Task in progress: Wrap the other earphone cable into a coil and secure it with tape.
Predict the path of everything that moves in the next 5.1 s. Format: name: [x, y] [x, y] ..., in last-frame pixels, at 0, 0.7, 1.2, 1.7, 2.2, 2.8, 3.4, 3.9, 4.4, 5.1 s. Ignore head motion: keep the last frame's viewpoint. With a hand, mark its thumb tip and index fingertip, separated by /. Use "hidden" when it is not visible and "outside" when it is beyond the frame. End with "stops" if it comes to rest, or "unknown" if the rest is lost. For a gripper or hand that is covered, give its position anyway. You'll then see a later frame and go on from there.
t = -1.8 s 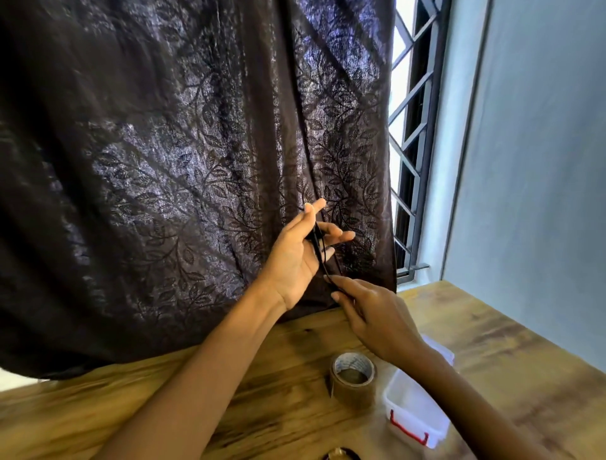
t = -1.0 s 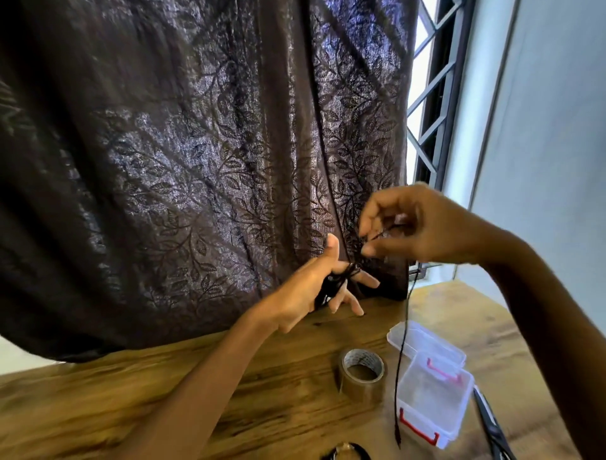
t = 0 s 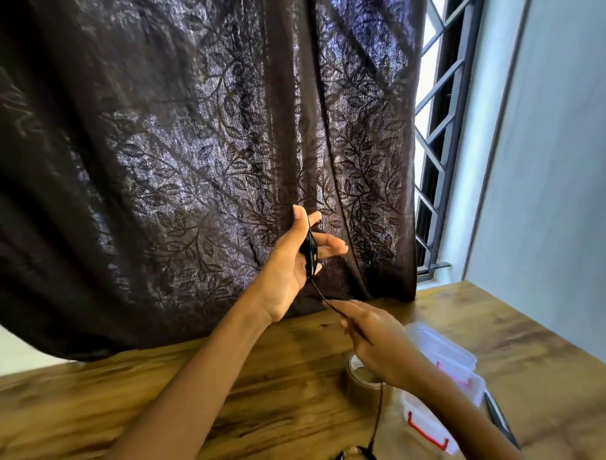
black earphone cable: [311, 256] [348, 280] [344, 267] [323, 273] [339, 305] [325, 310] [317, 322] [291, 356] [261, 457] outside
left hand: [301, 211]/[325, 212] [344, 237]/[389, 278] [339, 220]/[394, 252] [307, 225]/[325, 225] [323, 247]/[370, 296] [302, 257]/[336, 274] [303, 268]/[328, 290] [294, 343]/[304, 344] [262, 446]/[259, 437] outside/[257, 459]
right hand: [339, 318]/[317, 297] [350, 241]/[351, 225] [352, 263]/[352, 263] [328, 316]/[329, 308] [323, 301]/[334, 273] [315, 311]/[333, 307] [326, 304]/[337, 306] [312, 338]/[321, 335] [281, 449]/[290, 443] outside

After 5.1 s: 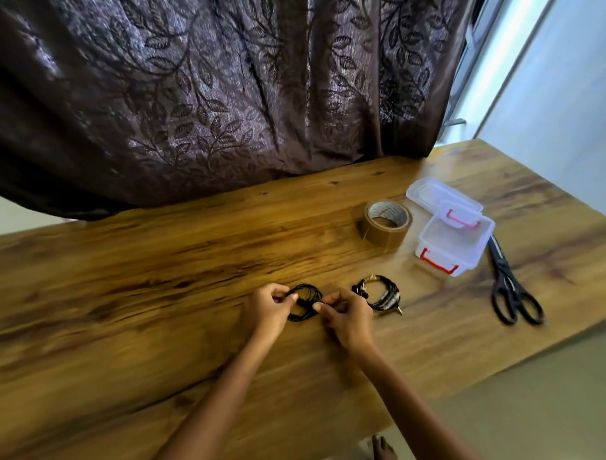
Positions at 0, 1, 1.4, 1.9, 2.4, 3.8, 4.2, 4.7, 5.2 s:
roll of brown tape: [385, 224] [388, 222] [377, 214] [404, 197] [395, 190] [402, 242] [405, 243] [429, 235] [431, 242]
black scissors: [508, 285] [508, 285] [508, 285] [508, 285] [508, 285] [508, 285] [508, 285] [508, 285] [514, 274]
left hand: [295, 290]/[289, 287] [333, 236]/[338, 237] [344, 222]/[345, 220] [397, 201]/[396, 181] [397, 195]/[394, 169] [402, 192]/[409, 195] [410, 185]/[408, 193] [418, 184]/[426, 190] [418, 191]/[431, 196]
right hand: [312, 305]/[321, 304] [384, 234]/[384, 219] [386, 221]/[382, 215] [412, 210]/[413, 185] [416, 177]/[403, 175] [402, 192]/[404, 196] [412, 196]/[414, 194] [470, 186]/[453, 198] [498, 291]/[513, 289]

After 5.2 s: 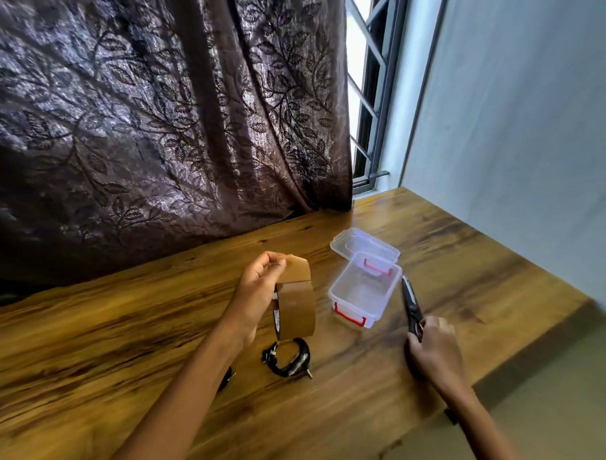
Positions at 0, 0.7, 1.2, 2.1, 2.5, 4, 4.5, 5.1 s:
roll of brown tape: [294, 306] [306, 307] [296, 284] [236, 253] [239, 261] [250, 269] [265, 274] [271, 288]
black scissors: [416, 321] [429, 317] [397, 244] [313, 230] [302, 229] [312, 241] [318, 265] [339, 324]
cut strip of brown tape: hidden hidden hidden hidden hidden hidden [244, 212] [253, 235]
left hand: [285, 257]/[295, 261] [294, 257]/[307, 261] [281, 230]/[291, 240] [223, 186]/[237, 191] [229, 193]/[242, 196] [232, 199]/[242, 203] [231, 204]/[245, 209] [235, 226]/[252, 230]
right hand: [410, 339]/[424, 335] [424, 320]/[420, 326] [370, 272]/[376, 248] [347, 289]/[331, 231] [335, 280]/[320, 224] [321, 272]/[327, 235] [320, 299]/[330, 267] [344, 345]/[347, 336]

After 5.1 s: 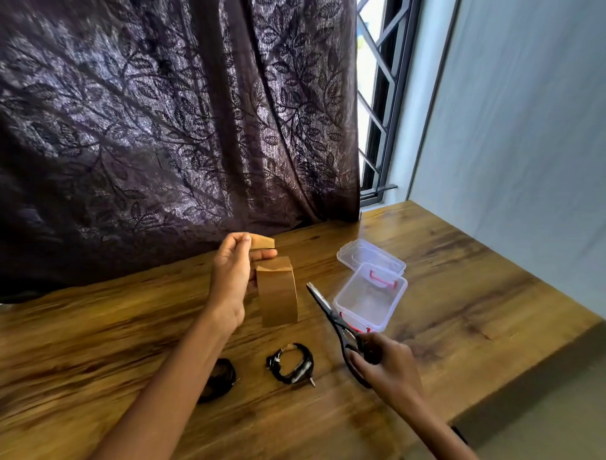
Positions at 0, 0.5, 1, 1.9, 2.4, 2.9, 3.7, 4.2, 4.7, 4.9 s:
black earphone cable: [218, 381] [218, 381] [218, 381] [218, 381] [218, 381] [218, 381] [218, 381] [217, 379] [221, 338] [221, 318]
roll of brown tape: [277, 293] [280, 313] [284, 319] [283, 287] [265, 290] stops
black scissors: [343, 332] [345, 347] [331, 360] stops
cut strip of brown tape: [262, 242] [268, 261] [270, 267] [222, 297] [198, 309] [196, 321] [227, 342] [238, 351] [240, 300] [239, 283]
left hand: [246, 232]/[261, 237] [254, 252]/[269, 254] [257, 259]/[269, 257] [206, 292]/[219, 287] [188, 303]/[204, 301] [181, 317]/[196, 312] [198, 356]/[193, 353] [204, 359]/[203, 357] [222, 320]/[222, 320] [225, 295]/[224, 296]
right hand: [347, 354]/[351, 346] [349, 359]/[352, 355] [307, 330]/[306, 320] [286, 299]/[290, 297] [205, 306]/[205, 309] [218, 320]/[214, 321] [232, 343]/[224, 351] [243, 353]/[235, 358] [246, 311]/[248, 308] [242, 295]/[247, 292]

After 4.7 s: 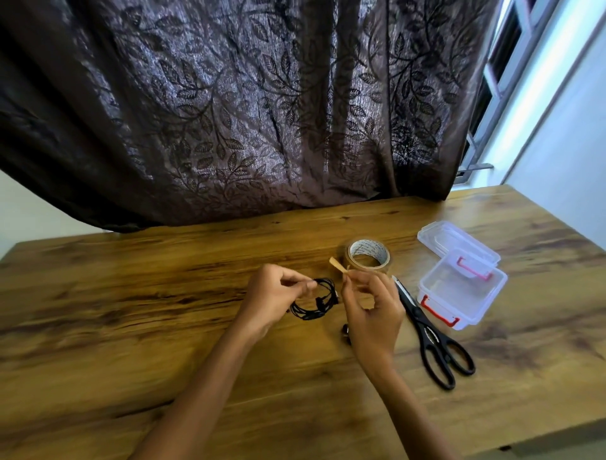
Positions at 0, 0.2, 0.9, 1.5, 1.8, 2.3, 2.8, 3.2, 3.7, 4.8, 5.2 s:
black earphone cable: [313, 299] [321, 281] [337, 278] [347, 279] [353, 278] [356, 278] [359, 276] [365, 280] [361, 272] [359, 281] [356, 294]
cut strip of brown tape: [338, 266] [346, 248] [358, 245] [369, 242] [371, 242] [370, 241] [373, 240] [377, 241] [369, 250] [363, 252] [360, 270]
left hand: [317, 281]/[317, 281] [329, 258]/[330, 259] [355, 248]/[358, 247] [357, 247]/[364, 247] [363, 251]/[362, 242] [360, 250]/[351, 249] [357, 244]/[346, 251] [360, 243]/[348, 252] [361, 247]/[360, 251] [355, 248]/[350, 249] [353, 273]/[349, 273]
right hand: [344, 277]/[346, 274] [349, 261]/[353, 259] [350, 265]/[355, 248] [366, 258]/[375, 240] [366, 255]/[380, 234] [370, 255]/[387, 233] [377, 252]/[393, 238] [381, 253]/[388, 232] [385, 255]/[372, 237] [363, 264]/[361, 241] [360, 266]/[358, 253]

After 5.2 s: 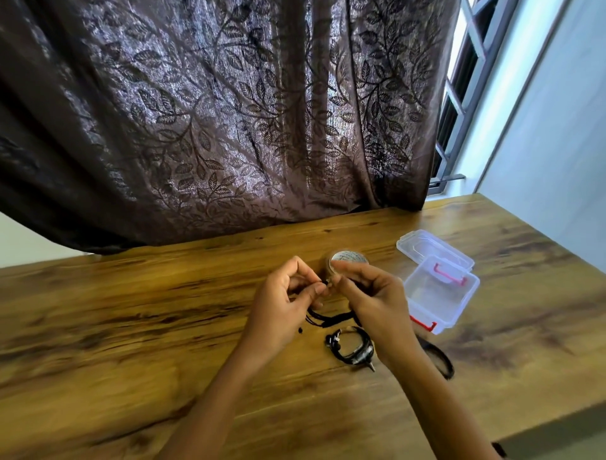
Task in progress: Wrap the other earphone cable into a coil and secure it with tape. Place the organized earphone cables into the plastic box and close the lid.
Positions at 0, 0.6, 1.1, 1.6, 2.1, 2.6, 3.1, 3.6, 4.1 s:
black earphone cable: [331, 304] [297, 347] [288, 357] [288, 357] [288, 357] [288, 357] [288, 357] [297, 350] [257, 299]
cut strip of brown tape: [332, 280] [294, 325] [290, 337] [290, 337] [290, 337] [291, 338] [293, 338] [295, 338] hidden
clear plastic box with red latches: [439, 294] [439, 294] [439, 294] [436, 295] [436, 284] [325, 290] [235, 316] [224, 329] [225, 329]
left hand: [326, 284]/[322, 284] [281, 326]/[281, 324] [284, 322]/[286, 324] [384, 294]/[384, 289] [401, 286]/[402, 281] [291, 302]/[295, 306] [198, 333]/[204, 337] [190, 350]/[194, 351] [190, 352]/[194, 350]
right hand: [333, 276]/[329, 263] [308, 336]/[303, 328] [318, 328]/[306, 318] [451, 303]/[469, 295] [453, 302]/[446, 291] [348, 303]/[341, 286] [273, 337]/[274, 323] [287, 369]/[286, 359] [246, 301]/[242, 297]

